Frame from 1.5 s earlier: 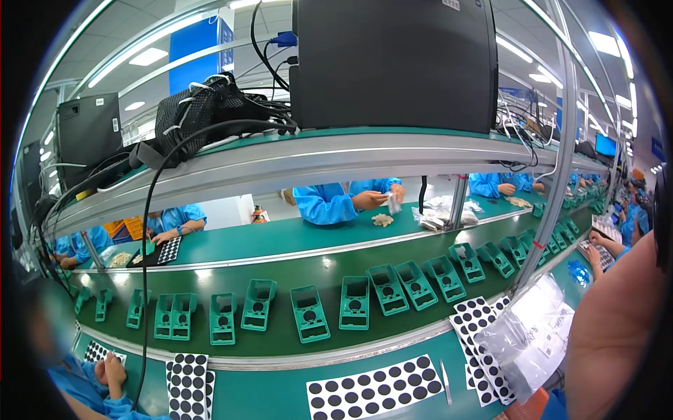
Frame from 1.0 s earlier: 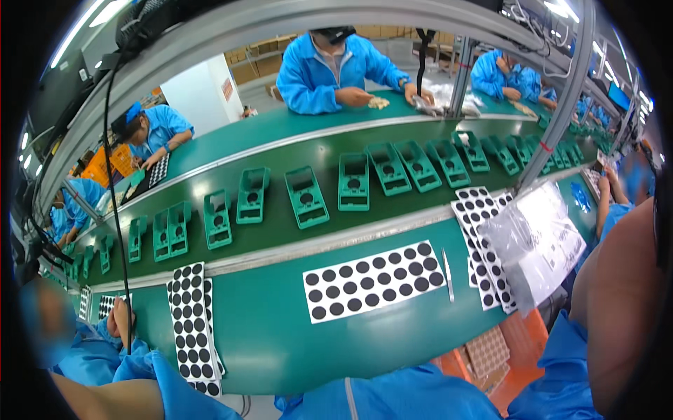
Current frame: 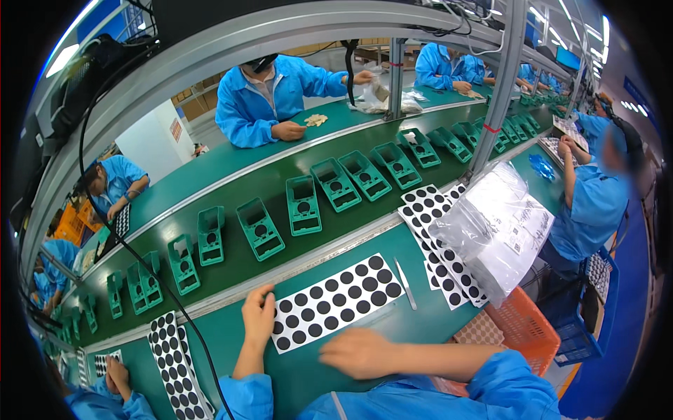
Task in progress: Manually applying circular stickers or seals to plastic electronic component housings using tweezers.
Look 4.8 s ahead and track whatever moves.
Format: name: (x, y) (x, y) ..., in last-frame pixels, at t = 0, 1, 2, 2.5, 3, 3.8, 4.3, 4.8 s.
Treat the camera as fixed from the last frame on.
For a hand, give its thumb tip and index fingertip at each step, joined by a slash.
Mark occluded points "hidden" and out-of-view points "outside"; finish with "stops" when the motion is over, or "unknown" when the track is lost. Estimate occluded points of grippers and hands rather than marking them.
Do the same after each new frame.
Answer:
metal tweezers: (405, 283) (405, 283) (396, 265) (400, 273) (340, 295) (298, 306) (296, 304) (291, 304)
left hand: (272, 297)/(271, 290) (248, 354)/(239, 342) (244, 331)/(242, 328) (244, 315)/(238, 308) (240, 309)/(227, 298) (212, 312)/(194, 303) (205, 312)/(187, 307) (197, 315)/(182, 312)
right hand: (340, 367)/(325, 357) (315, 393)/(302, 391) (405, 277)/(400, 267) (416, 277)/(405, 267) (353, 293)/(347, 282) (311, 305)/(305, 293) (312, 305)/(301, 295) (307, 308)/(299, 298)

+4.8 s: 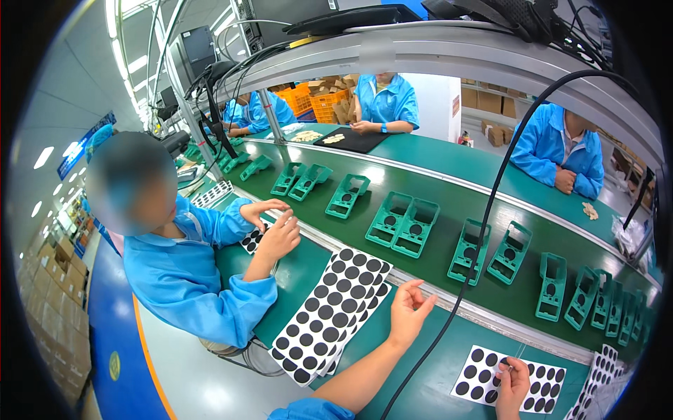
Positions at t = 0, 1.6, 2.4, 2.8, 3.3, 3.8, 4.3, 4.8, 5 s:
metal tweezers: (511, 364) (501, 361) (495, 359) (497, 356) (495, 354) (492, 352) (489, 351) (481, 354) (479, 354)
left hand: (435, 298)/(422, 281) (399, 280)/(386, 284) (399, 280)/(388, 291) (399, 282)/(390, 291) (403, 282)/(393, 291) (405, 282)/(394, 291) (406, 281)/(394, 291) (405, 282)/(395, 289) (407, 282)/(406, 285)
right hand: (505, 372)/(509, 360) (493, 367)/(497, 357) (489, 366)/(492, 354) (490, 364)/(496, 349) (486, 363)/(494, 349) (485, 362)/(490, 348) (482, 361)/(487, 347) (476, 362)/(481, 348) (474, 362)/(482, 347)

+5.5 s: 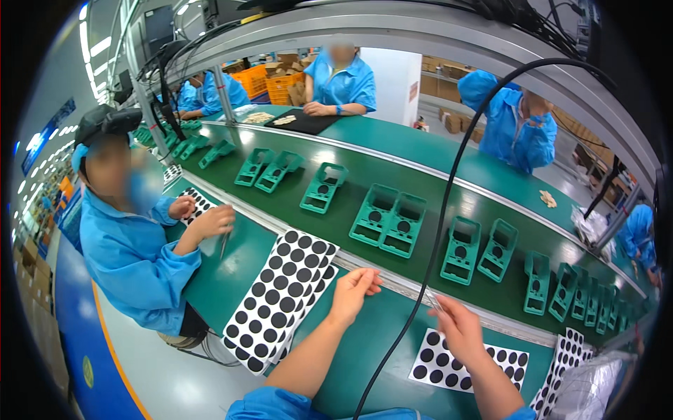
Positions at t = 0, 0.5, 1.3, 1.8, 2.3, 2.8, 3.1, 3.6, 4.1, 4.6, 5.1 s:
metal tweezers: (435, 304) (382, 275) (378, 295) (406, 329) (456, 308) (470, 348) (472, 348) (472, 348) (452, 347) (455, 344) (467, 348)
left hand: (370, 272)/(378, 272) (379, 279)/(383, 274) (364, 268)/(368, 273) (398, 298)/(401, 313) (404, 317)/(403, 323) (423, 370)/(436, 345) (421, 362)/(433, 337) (409, 353)/(422, 334) (405, 378)/(425, 363) (403, 374)/(421, 358) (415, 373)/(433, 357)
right hand: (441, 314)/(437, 297) (388, 287)/(385, 281) (372, 316)/(375, 280) (387, 327)/(394, 303) (444, 306)/(447, 293) (460, 341)/(467, 330) (463, 339)/(469, 328) (467, 336)/(471, 327) (453, 331)/(456, 323) (449, 335)/(451, 329) (462, 338)/(461, 331)

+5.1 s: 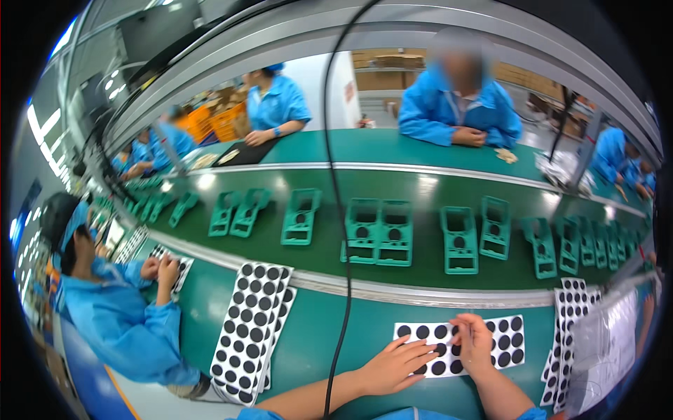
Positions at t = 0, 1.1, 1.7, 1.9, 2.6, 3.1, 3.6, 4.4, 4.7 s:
left hand: (422, 375)/(435, 354) (338, 298)/(325, 282) (340, 296)/(326, 281) (339, 295)/(325, 278) (332, 290)/(326, 284) (338, 290)/(330, 304) (395, 350)/(377, 359) (416, 388)/(413, 380) (424, 419)/(428, 412)

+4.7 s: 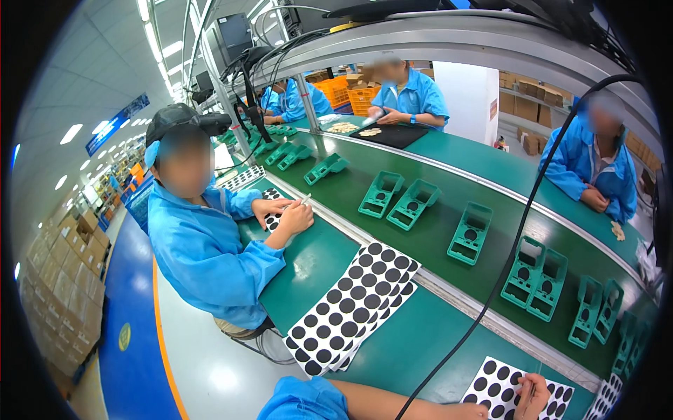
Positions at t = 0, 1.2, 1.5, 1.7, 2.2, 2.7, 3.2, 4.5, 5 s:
metal tweezers: (533, 388) (525, 385) (524, 384) (523, 386) (524, 382) (521, 381) (516, 377) (520, 378) (527, 373)
left hand: outside (403, 269)/(391, 252) (399, 266)/(386, 250) (390, 262)/(378, 247) (379, 255)/(368, 243) (378, 254)/(368, 241) (460, 335)/(461, 333) outside outside
right hand: (526, 382)/(526, 376) (520, 378)/(517, 377) (519, 376)/(517, 375) (519, 376)/(517, 374) (516, 375)/(516, 369) (516, 372)/(513, 369) (510, 367)/(509, 364) (514, 360)/(517, 351) (522, 361)/(524, 355)

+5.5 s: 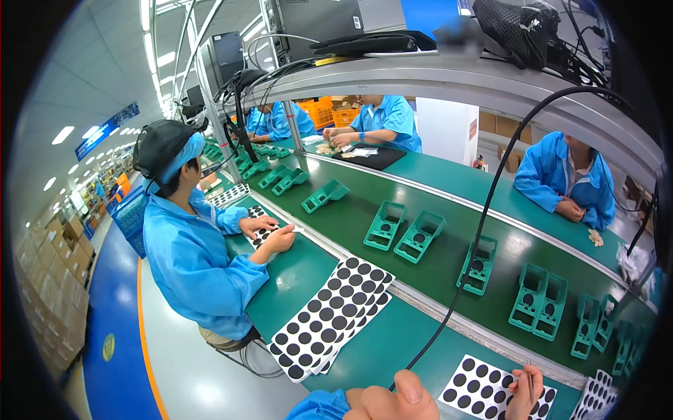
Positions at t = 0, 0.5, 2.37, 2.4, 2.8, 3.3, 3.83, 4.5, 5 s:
metal tweezers: (530, 383) hidden outside outside outside outside outside outside outside
green plastic housing: (385, 225) (385, 225) (452, 356) stops
left hand: outside (512, 413)/(530, 402) outside/(453, 396) outside/(462, 409) outside outside outside outside outside/(516, 400)
right hand: (522, 372)/(524, 367) (521, 372)/(522, 365) (550, 413)/(542, 400) (551, 415)/(539, 401) (529, 418)/(531, 413) outside outside outside outside

